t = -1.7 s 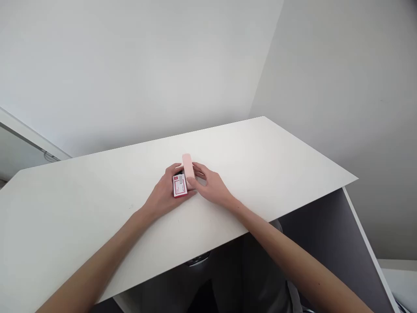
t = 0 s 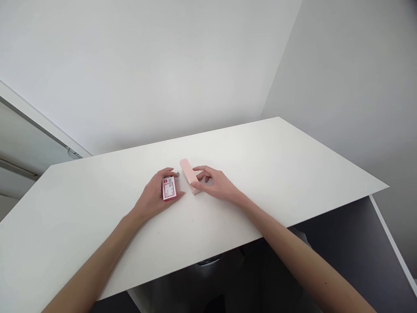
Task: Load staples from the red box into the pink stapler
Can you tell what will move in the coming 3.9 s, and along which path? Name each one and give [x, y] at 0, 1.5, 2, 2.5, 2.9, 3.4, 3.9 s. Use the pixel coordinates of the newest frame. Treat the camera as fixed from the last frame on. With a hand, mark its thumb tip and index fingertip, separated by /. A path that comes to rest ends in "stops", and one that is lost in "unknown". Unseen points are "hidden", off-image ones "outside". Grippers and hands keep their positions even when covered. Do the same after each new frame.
red and white staple box: [169, 188] [168, 185] [167, 187] [121, 197] [97, 206] [84, 223] [72, 232]
red and white staple box: hidden hidden hidden [130, 196] [107, 205] [102, 214] [99, 214]
red and white staple box: hidden hidden hidden [134, 197] [123, 202] stops
left hand: [182, 193]/[175, 172] [179, 194]/[171, 174] [180, 198]/[171, 175] [138, 203]/[125, 186] [114, 209]/[98, 196] [101, 226]/[85, 210] [92, 230]/[72, 217]

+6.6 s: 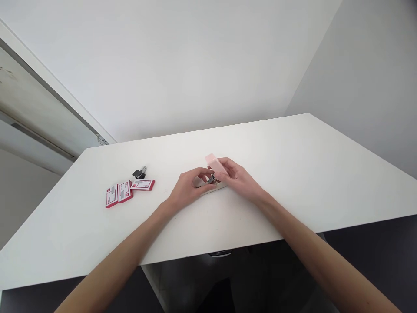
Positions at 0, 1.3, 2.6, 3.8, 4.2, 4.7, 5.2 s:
pink stapler: [215, 172] [216, 172] [161, 157] stops
red and white staple box: [143, 184] [143, 184] [143, 184] [141, 185] [170, 190] [193, 172] [199, 178]
strip of metal staples: hidden [194, 162] [202, 164] [207, 166] [207, 167] [209, 161] [211, 160]
left hand: [217, 187]/[213, 178] [195, 160]/[188, 161] [197, 163]/[195, 162] [149, 192]/[140, 186] [172, 194]/[166, 185] [198, 176]/[190, 169] [202, 183]/[198, 174]
right hand: [216, 173]/[211, 168] [216, 174]/[215, 165] [205, 149]/[199, 157] [208, 164]/[204, 164] [207, 165]/[204, 165] [211, 159]/[207, 158] [211, 159]/[210, 159]

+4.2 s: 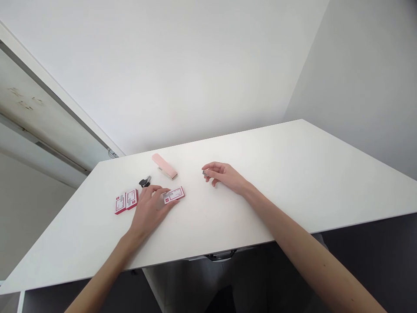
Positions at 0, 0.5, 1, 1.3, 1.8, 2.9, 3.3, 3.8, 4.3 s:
red and white staple box: [173, 196] [194, 178] [198, 184] [206, 193] [209, 194] [210, 195] [210, 196] [210, 198] [169, 192]
strip of metal staples: [205, 173] [206, 168] [208, 167] [208, 168] [197, 186] hidden hidden hidden hidden
left hand: [174, 199]/[170, 192] [197, 182]/[190, 176] [201, 189]/[197, 180] [201, 193]/[196, 180] [192, 184]/[195, 179] [198, 189]/[199, 182] [197, 190]/[200, 179] [210, 206]/[207, 195] [169, 197]/[164, 191]
right hand: [204, 172]/[202, 172] [207, 166]/[204, 165] [208, 166]/[207, 166] [207, 166]/[206, 168] [198, 184]/[195, 187] [202, 179]/[203, 185] [205, 177]/[203, 183] [210, 169]/[207, 173] [210, 171]/[208, 176]

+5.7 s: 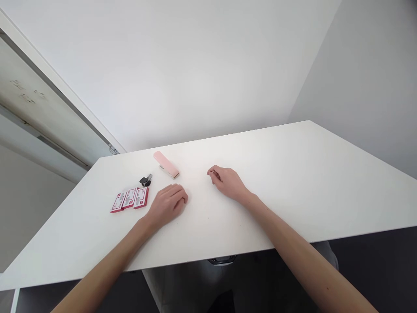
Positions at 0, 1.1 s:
left hand: [180, 196]/[185, 203] [199, 186]/[205, 179]

